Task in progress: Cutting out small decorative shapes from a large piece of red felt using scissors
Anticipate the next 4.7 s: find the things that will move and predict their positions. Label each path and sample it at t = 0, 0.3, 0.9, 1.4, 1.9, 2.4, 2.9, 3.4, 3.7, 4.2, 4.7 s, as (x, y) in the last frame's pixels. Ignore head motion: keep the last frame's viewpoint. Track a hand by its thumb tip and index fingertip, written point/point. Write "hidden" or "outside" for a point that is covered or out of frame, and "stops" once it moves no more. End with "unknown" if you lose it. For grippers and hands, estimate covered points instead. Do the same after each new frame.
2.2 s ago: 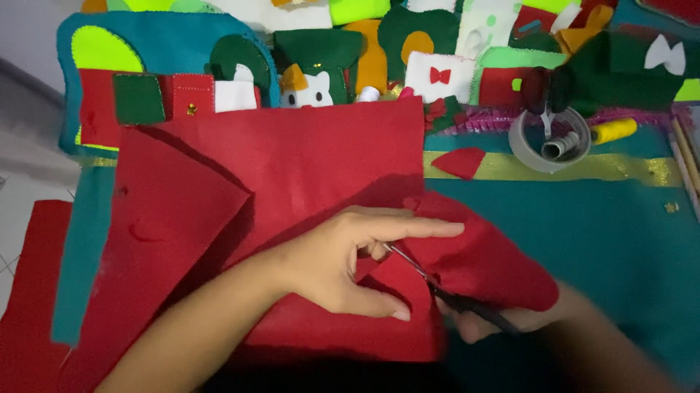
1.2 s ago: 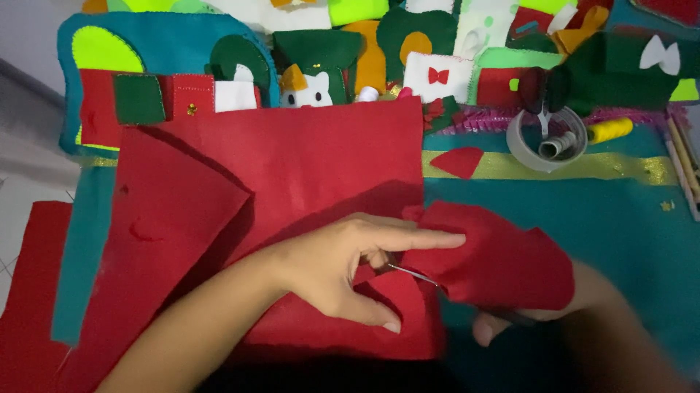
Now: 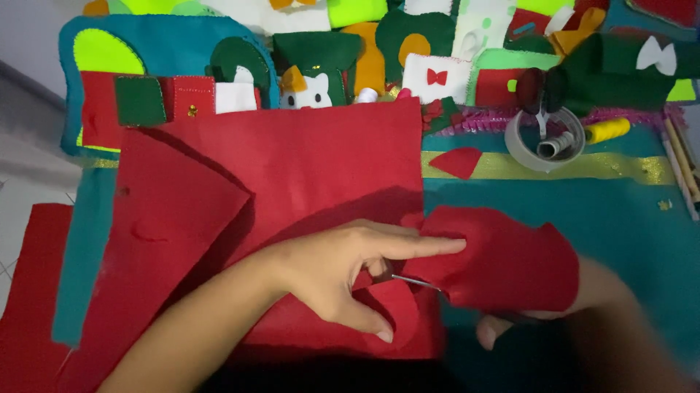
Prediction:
black-handled scissors: (444, 293) (481, 305) (489, 246) (441, 263) (441, 263) (441, 263) (441, 263) (448, 262) (533, 225) (571, 159) (501, 195)
irregular red felt scrap: (498, 260) (490, 251) (378, 116) (379, 114) (422, 146) (364, 143) (376, 176) (369, 186) (363, 195) (398, 205) (401, 170)
fan-shaped red felt cutout: (388, 308) (390, 301) (383, 186) (390, 185) (494, 198) (523, 173) (523, 182) stops
left hand: (396, 337)/(460, 240) (399, 329)/(455, 229) (387, 188)/(335, 106) (380, 187)/(341, 113) (407, 219)/(385, 145) (342, 164)/(356, 141) (361, 173)/(378, 150) (344, 169)/(354, 140) (324, 172)/(338, 150) (402, 232)/(413, 165) (383, 184)/(391, 159)
right hand: (678, 326)/(625, 283) (635, 332)/(600, 299) (491, 293)/(487, 231) (471, 253)/(467, 233) (507, 189)/(503, 193) (540, 162)/(531, 158) (569, 164)/(556, 153) (464, 302)/(456, 264) (548, 254)/(533, 221) (499, 184)/(528, 159) (475, 218)/(471, 203)

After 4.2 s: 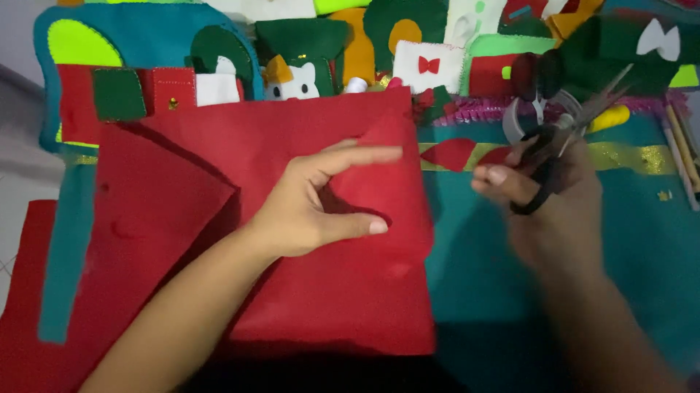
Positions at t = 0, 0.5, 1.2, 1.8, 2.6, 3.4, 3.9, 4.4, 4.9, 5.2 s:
black-handled scissors: (558, 142) (484, 182) (488, 194) (509, 168) (458, 248) (446, 256) (443, 253) (451, 253) (446, 253) (443, 251)
irregular red felt scrap: (381, 194) (383, 157) (364, 140) (413, 152) (356, 140) (385, 166) (376, 149) (376, 150) (384, 156) (383, 155)
left hand: (385, 222)/(395, 152) (365, 173)/(372, 146) (359, 168)/(349, 117) (391, 197)/(386, 124) (390, 215)/(366, 127) (405, 239)/(398, 176) (406, 236)/(387, 158) (406, 239)/(388, 158) (408, 243)/(393, 164) (407, 242)/(393, 164)
right hand: (487, 171)/(518, 145) (461, 207)/(459, 192) (473, 226)/(454, 204) (443, 200)/(472, 173) (451, 277)/(440, 260) (443, 292)/(425, 274) (433, 288)/(438, 274) (442, 288)/(450, 271) (443, 297)/(440, 273) (434, 292)/(445, 272)

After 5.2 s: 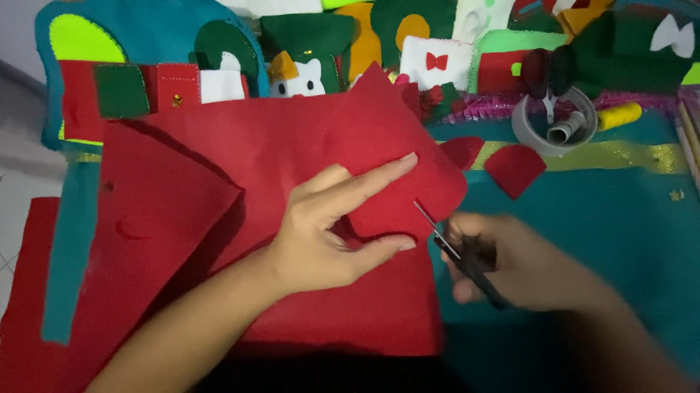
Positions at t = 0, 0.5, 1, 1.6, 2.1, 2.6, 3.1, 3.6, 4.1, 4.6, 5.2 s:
black-handled scissors: (453, 251) (470, 265) (460, 268) (453, 260) (459, 275) (452, 279) (459, 277) (460, 283) (444, 285) (454, 229) (446, 233)
irregular red felt scrap: (392, 153) (406, 166) (411, 172) (410, 170) (420, 183) (426, 185) (441, 188) (442, 193) (433, 198) (460, 175) (449, 188)
left hand: (415, 242)/(402, 162) (412, 258)/(415, 177) (417, 269)/(420, 183) (414, 264)/(420, 180) (407, 286)/(434, 194) (410, 288)/(438, 196) (404, 299)/(440, 206) (403, 306)/(444, 212) (403, 311)/(442, 195) (405, 221)/(377, 144) (411, 226)/(411, 185)
right hand: (441, 291)/(452, 272) (468, 303)/(470, 282) (462, 307)/(460, 296) (452, 299)/(459, 291) (466, 316)/(470, 305) (454, 306)/(439, 288) (464, 314)/(443, 272) (466, 320)/(459, 299) (449, 312)/(433, 292) (441, 261)/(449, 269) (439, 271)/(435, 273)

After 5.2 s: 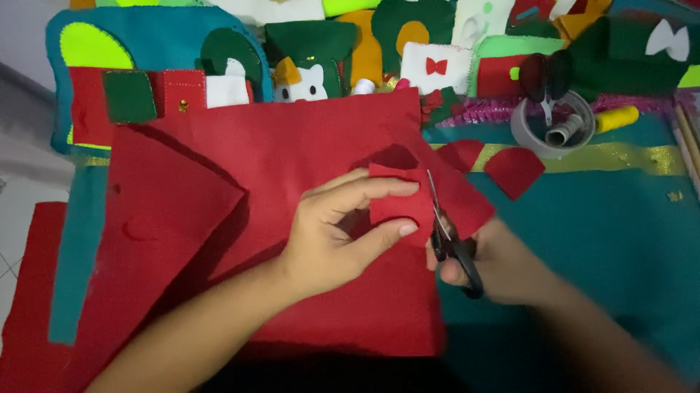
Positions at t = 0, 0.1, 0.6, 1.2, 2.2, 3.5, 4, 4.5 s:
black-handled scissors: (446, 234) (447, 234) (453, 241) (454, 248) (460, 243) (458, 244) (458, 254) (454, 252)
fan-shaped red felt cutout: (398, 203) (398, 204) (393, 210) (400, 220) (394, 209) (397, 209) (398, 210) (402, 215)
left hand: (412, 225)/(412, 185) (412, 226)/(412, 187) (413, 227)/(412, 200) (419, 241)/(420, 209) (407, 234)/(412, 211) (405, 234)/(416, 211) (412, 230)/(416, 219) (420, 242)/(425, 222)
right hand: (440, 271)/(436, 274) (440, 271)/(439, 274) (445, 277)/(460, 278) (454, 279)/(440, 270) (452, 282)/(465, 273) (448, 283)/(457, 270) (455, 292)/(457, 286) (443, 282)/(442, 277)

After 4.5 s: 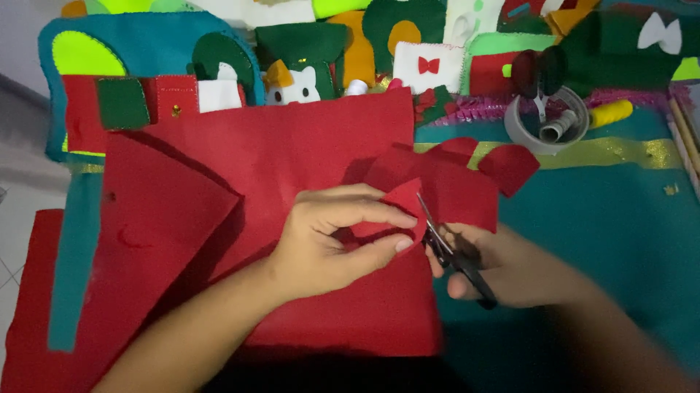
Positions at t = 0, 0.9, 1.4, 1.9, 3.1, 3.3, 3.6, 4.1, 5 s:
fan-shaped red felt cutout: (392, 214) (393, 205) (390, 214) (388, 209) (392, 210) (392, 211) (390, 210) (380, 201) (388, 207)
left hand: (411, 241)/(414, 221) (395, 227)/(398, 213) (405, 241)/(420, 219) (402, 236)/(415, 213) (404, 241)/(418, 217) (402, 242)/(418, 213) (401, 238)/(415, 215) (399, 235)/(398, 219) (407, 243)/(411, 222)
right hand: (437, 280)/(438, 275) (451, 288)/(450, 270) (439, 282)/(435, 275) (431, 281)/(443, 271) (439, 281)/(439, 273) (435, 281)/(441, 273) (436, 283)/(445, 272) (437, 289)/(445, 270) (441, 281)/(433, 273)

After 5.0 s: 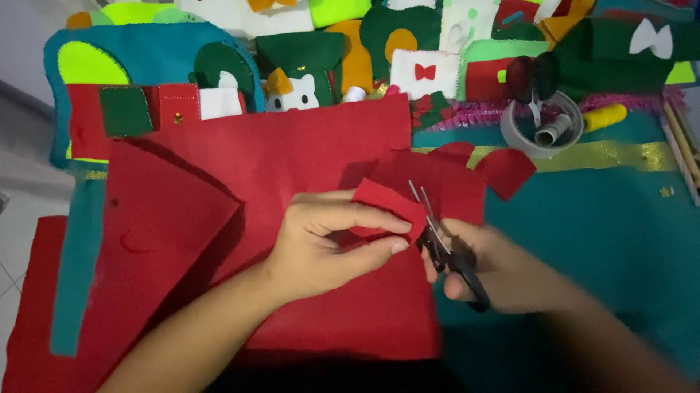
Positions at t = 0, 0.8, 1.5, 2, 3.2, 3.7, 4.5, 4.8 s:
black-handled scissors: (444, 247) (446, 246) (448, 254) (448, 247) (459, 216) (477, 212) (543, 204) (491, 230)
fan-shaped red felt cutout: (386, 211) (376, 186) (382, 193) (386, 198) (370, 184) (392, 209) (451, 197) (391, 186)
left hand: (405, 246)/(409, 225) (391, 223)/(387, 202) (399, 234)/(395, 209) (401, 238)/(397, 213) (384, 213)/(317, 117) (402, 237)/(361, 134) (416, 282)/(443, 212) (401, 233)/(396, 196)
right hand: (439, 283)/(432, 276) (428, 288)/(441, 278) (442, 291)/(438, 284) (434, 286)/(442, 278) (445, 253)/(441, 241) (438, 242)/(444, 226) (475, 202)/(498, 198) (426, 244)/(458, 226)

